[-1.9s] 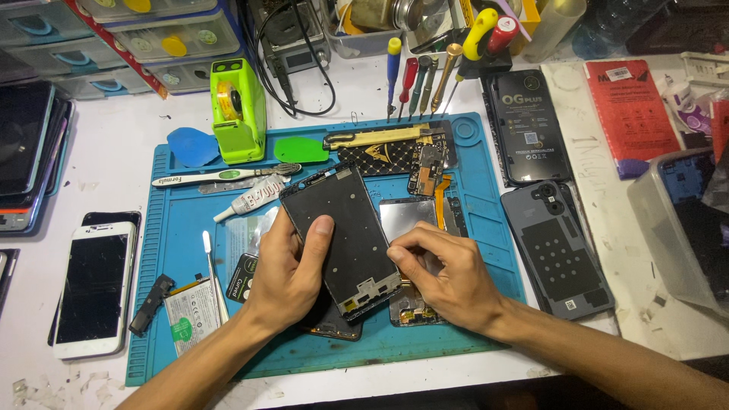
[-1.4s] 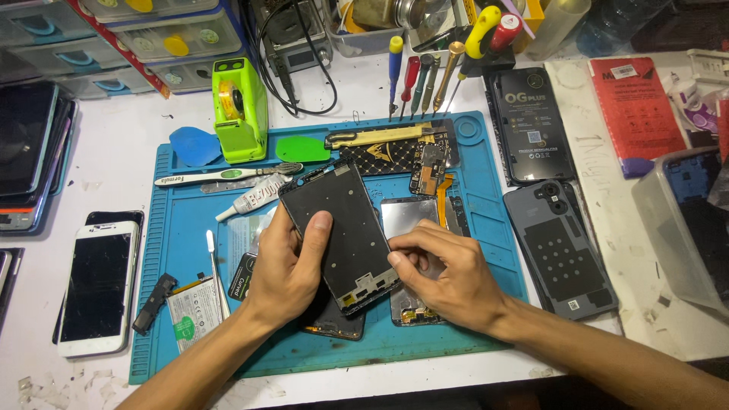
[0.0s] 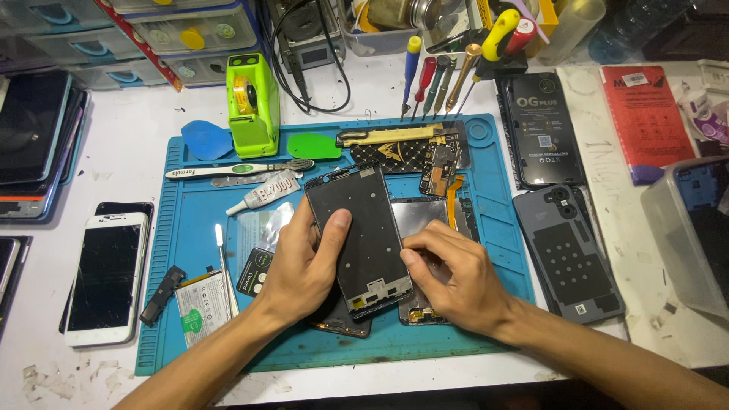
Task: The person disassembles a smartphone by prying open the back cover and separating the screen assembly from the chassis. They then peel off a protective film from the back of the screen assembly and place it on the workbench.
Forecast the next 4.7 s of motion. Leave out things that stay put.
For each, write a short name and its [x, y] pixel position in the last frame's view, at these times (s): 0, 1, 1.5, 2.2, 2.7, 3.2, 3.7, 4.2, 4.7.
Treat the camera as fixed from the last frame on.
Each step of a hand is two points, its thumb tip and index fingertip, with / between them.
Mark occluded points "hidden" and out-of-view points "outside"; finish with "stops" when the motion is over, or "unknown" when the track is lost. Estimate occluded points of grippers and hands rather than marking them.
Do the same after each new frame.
black phone chassis frame: [358, 240] [358, 237] [363, 244] [358, 241] [367, 252] [366, 250] [362, 250] [358, 243] [363, 251]
left hand: [339, 208]/[350, 205] [340, 207]/[350, 206] [348, 219]/[356, 216] [340, 213]/[350, 213] [357, 223]/[365, 223] [353, 214]/[364, 213] [349, 212]/[361, 212] [344, 209]/[354, 210] [350, 219]/[358, 219]
right hand: [407, 251]/[395, 255] [405, 249]/[394, 249] [409, 247]/[401, 260] [400, 250]/[396, 250] [403, 254]/[409, 263] [410, 247]/[409, 266] [432, 217]/[425, 252] [408, 251]/[395, 235] [406, 257]/[396, 250]

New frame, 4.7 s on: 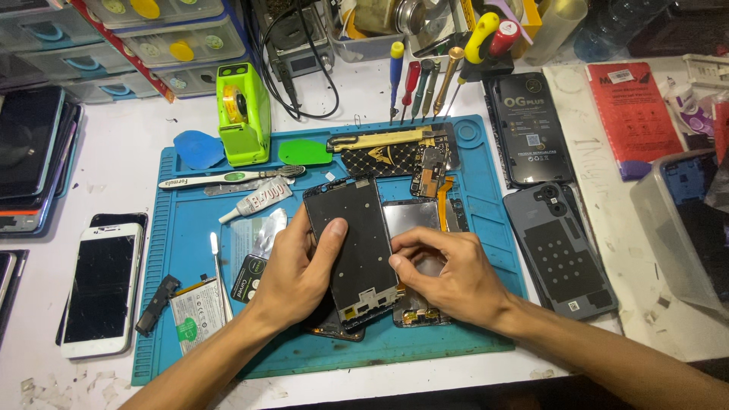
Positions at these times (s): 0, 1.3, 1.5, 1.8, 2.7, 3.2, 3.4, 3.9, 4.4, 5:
black phone chassis frame: [352, 253] [356, 253] [357, 253] [359, 255] [359, 257] [357, 256] [351, 251] [349, 248] [355, 251] [365, 261]
left hand: [338, 222]/[347, 222] [346, 230]/[354, 225] [346, 230]/[355, 225] [347, 230]/[356, 227] [349, 233]/[358, 231] [344, 228]/[354, 230] [341, 226]/[348, 218] [336, 224]/[344, 209] [345, 234]/[349, 225] [359, 249]/[359, 236]
right hand: [396, 258]/[386, 251] [400, 249]/[390, 251] [400, 244]/[391, 254] [401, 241]/[395, 262] [396, 249]/[394, 260] [428, 214]/[419, 236] [406, 234]/[401, 212] [393, 262]/[386, 243] [396, 259]/[393, 249] [404, 252]/[407, 261]

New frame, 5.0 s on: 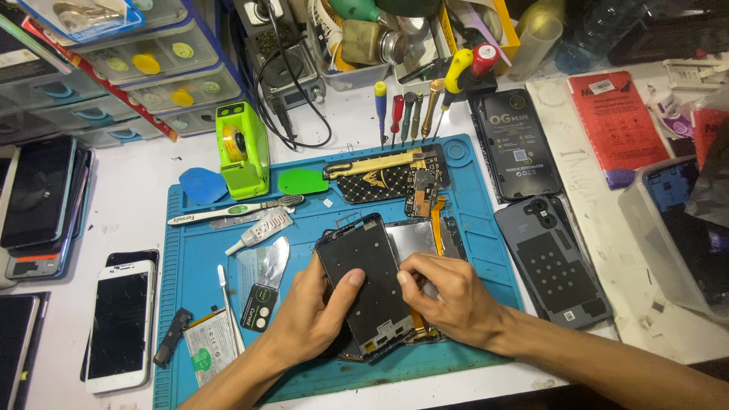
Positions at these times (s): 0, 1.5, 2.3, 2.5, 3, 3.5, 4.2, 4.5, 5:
left hand: [358, 277]/[357, 262] [363, 290]/[353, 268] [364, 292]/[351, 272] [363, 286]/[354, 267] [366, 281]/[358, 264] [367, 280]/[362, 266] [365, 271]/[368, 256] [362, 268]/[366, 250] [357, 263]/[358, 250]
right hand: [400, 276]/[405, 284] [402, 270]/[408, 279] [400, 273]/[405, 284] [401, 271]/[406, 285] [399, 276]/[394, 263] [400, 272]/[405, 277] [406, 269]/[415, 284] [403, 268]/[412, 286] [411, 256]/[416, 268]

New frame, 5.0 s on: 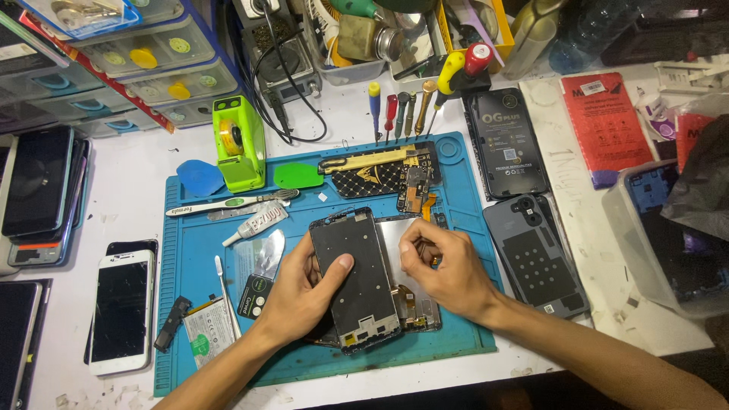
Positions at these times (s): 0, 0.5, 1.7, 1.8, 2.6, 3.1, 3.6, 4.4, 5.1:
black phone chassis frame: [354, 279] [355, 279] [360, 281] [361, 282] [363, 288] [358, 283] [363, 289] [357, 282] [365, 294]
left hand: [348, 258]/[351, 245] [347, 258]/[350, 241] [355, 269]/[354, 256] [356, 270]/[356, 255] [360, 276]/[361, 255] [354, 270]/[355, 255] [360, 279]/[360, 262] [351, 267]/[353, 249] [363, 286]/[362, 268]
right hand: [400, 251]/[405, 263] [401, 251]/[398, 210] [387, 269]/[384, 257] [388, 268]/[386, 258] [390, 260]/[392, 277] [388, 271]/[386, 263] [391, 265]/[395, 278] [386, 275]/[382, 264] [394, 263]/[406, 288]

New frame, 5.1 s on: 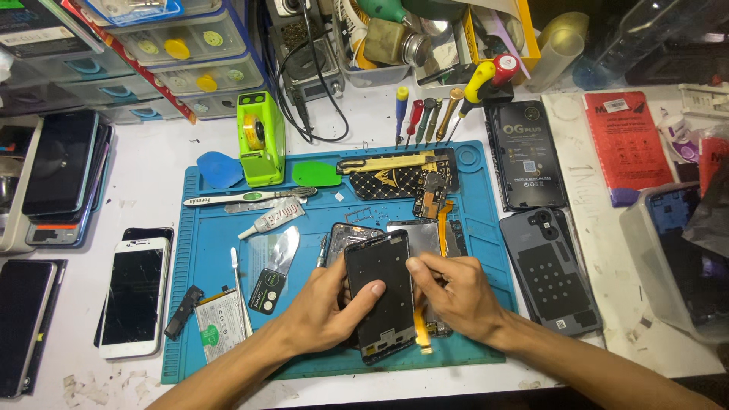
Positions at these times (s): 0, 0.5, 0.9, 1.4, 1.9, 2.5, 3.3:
left hand: [379, 288]/[378, 269] [376, 275]/[380, 261] [377, 275]/[382, 257] [382, 278]/[380, 237] [374, 271]/[366, 218] [376, 282]/[368, 226] [374, 285]/[366, 231]
right hand: [411, 267]/[420, 292] [408, 267]/[404, 243] [408, 274]/[401, 216] [413, 263]/[404, 223] [410, 263]/[400, 222] [410, 273]/[398, 226] [423, 256]/[406, 235]

